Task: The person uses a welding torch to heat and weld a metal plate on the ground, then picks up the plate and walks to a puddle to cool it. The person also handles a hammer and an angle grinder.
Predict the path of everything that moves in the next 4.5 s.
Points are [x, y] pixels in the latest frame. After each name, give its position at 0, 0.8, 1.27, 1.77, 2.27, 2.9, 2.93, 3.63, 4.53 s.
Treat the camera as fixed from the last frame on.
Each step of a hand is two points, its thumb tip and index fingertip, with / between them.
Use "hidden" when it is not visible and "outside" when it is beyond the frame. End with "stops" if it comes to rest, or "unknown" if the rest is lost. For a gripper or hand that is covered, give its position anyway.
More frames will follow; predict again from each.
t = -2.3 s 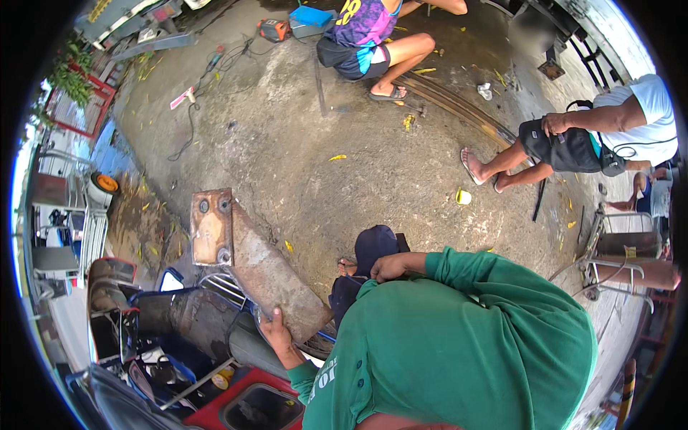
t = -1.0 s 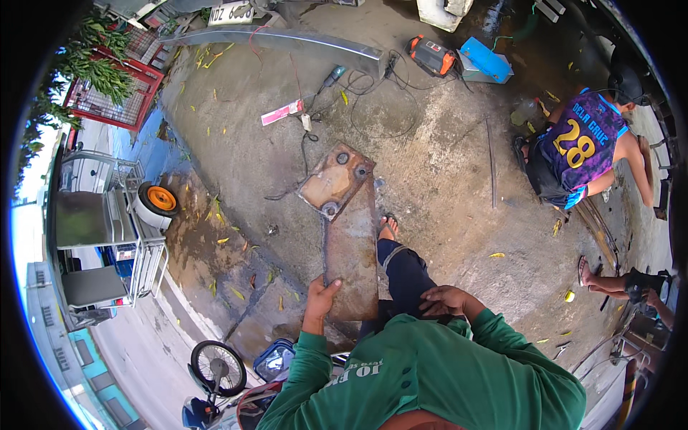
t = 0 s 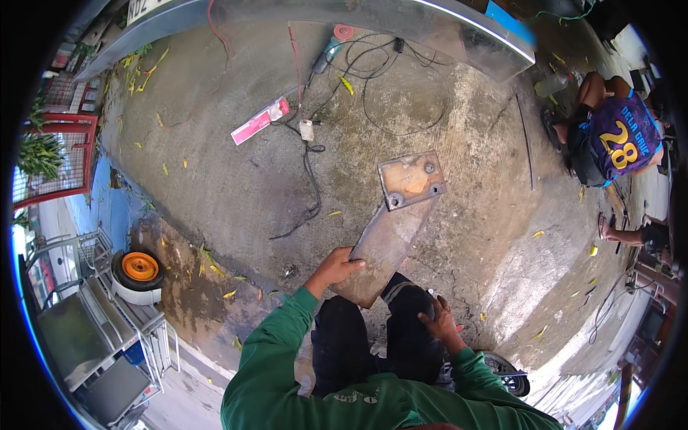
long rusty steel plate: [385, 245] [382, 219] [379, 227] stops
small steel plate with three holes: [412, 180] [399, 184] [394, 207] [394, 207] [391, 200] [388, 202] [389, 201] [393, 195] [391, 194]
left hand: [364, 262]/[361, 254] [365, 232]/[356, 228] [346, 217]/[342, 205] [346, 218]/[344, 213] [371, 205]/[367, 179] [376, 217]/[383, 210] [378, 217]/[385, 211] [390, 214]/[395, 204] [354, 219]/[349, 205]
right hand: [420, 315]/[433, 296] [391, 264]/[394, 251] [397, 258]/[401, 241] [393, 251]/[401, 241] [366, 267]/[367, 258] [365, 276]/[365, 268] [365, 276]/[366, 268] [366, 270]/[365, 262] [366, 265]/[365, 255]

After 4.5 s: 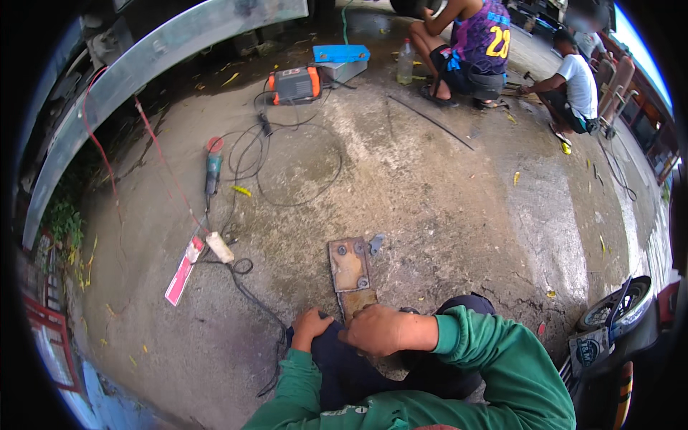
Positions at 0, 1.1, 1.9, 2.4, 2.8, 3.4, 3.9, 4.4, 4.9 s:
left hand: [332, 318]/[319, 309] [339, 338]/[321, 318] [332, 332]/[316, 316] [333, 336]/[321, 329] [339, 368]/[323, 363] outside outside unknown
right hand: [364, 346]/[355, 336] [498, 299]/[489, 311] [433, 331]/[456, 290] [416, 323]/[419, 297] [408, 322]/[409, 307] [463, 429]/[455, 408] [534, 429]/[536, 423] [524, 408]/[519, 391] outside

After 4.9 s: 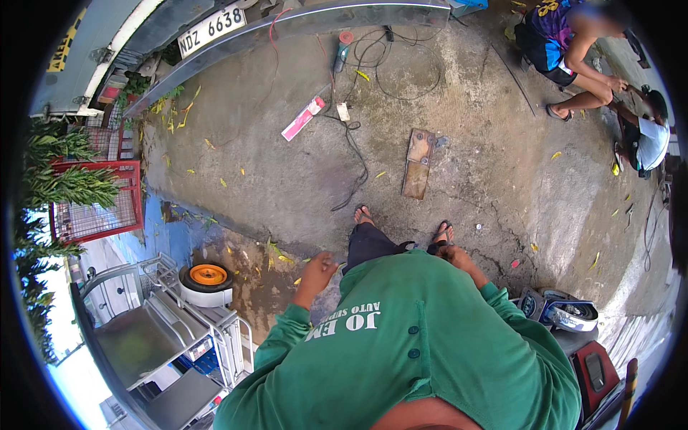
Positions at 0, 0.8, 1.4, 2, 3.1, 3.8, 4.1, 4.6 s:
teal angle grinder: [342, 55] [342, 55] [344, 57] [318, 90] [393, 122] stops
black grinder cord with plug: [360, 159] [360, 159] [360, 159] [360, 159] [353, 150] [351, 139] [364, 127] [361, 129]
left hand: [340, 269]/[337, 262] [307, 250]/[310, 256] [346, 65]/[333, 56] [317, 99]/[322, 98] [339, 116]/[336, 110] [345, 140]/[340, 139] [352, 124]/[342, 121] [339, 113]/[335, 109]
right hand: [435, 262]/[436, 262] [366, 236]/[375, 241] [359, 150]/[359, 145] [376, 145]/[377, 137] [390, 125]/[396, 126] [359, 127]/[358, 130] [369, 121]/[368, 122] [362, 116]/[363, 121]

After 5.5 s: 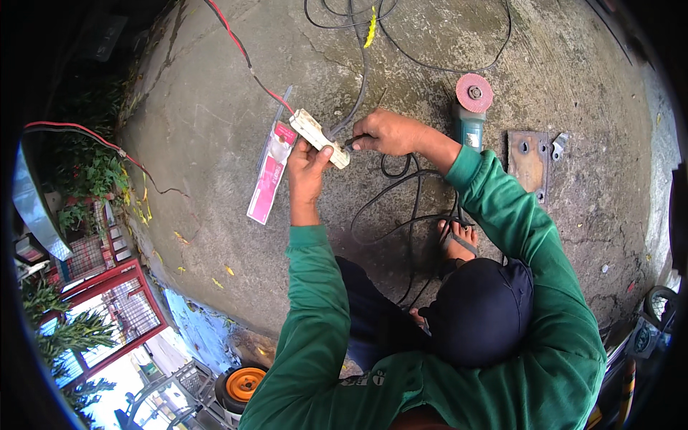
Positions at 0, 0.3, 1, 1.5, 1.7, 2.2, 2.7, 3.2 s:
teal angle grinder: [471, 125] [471, 125] [467, 129] [521, 171] [570, 236] [578, 290] [578, 234] [557, 182]
white power strip: [319, 139] [326, 134] [376, 130] stops
black grinder cord with plug: [389, 168] [390, 171] [406, 153] stops
left hand: [329, 146]/[321, 132] [335, 145]/[328, 129] [451, 157]/[438, 135] [532, 193]/[520, 152] [528, 261]/[552, 204] [524, 309]/[546, 285] [524, 290]/[540, 255] [561, 194]/[559, 197]
right hand: [356, 149]/[359, 142] [356, 150]/[361, 142] [448, 141]/[477, 134] [531, 167]/[515, 148] [579, 210]/[560, 182] [594, 265]/[571, 249] [568, 227]/[574, 220] [553, 192]/[565, 186]

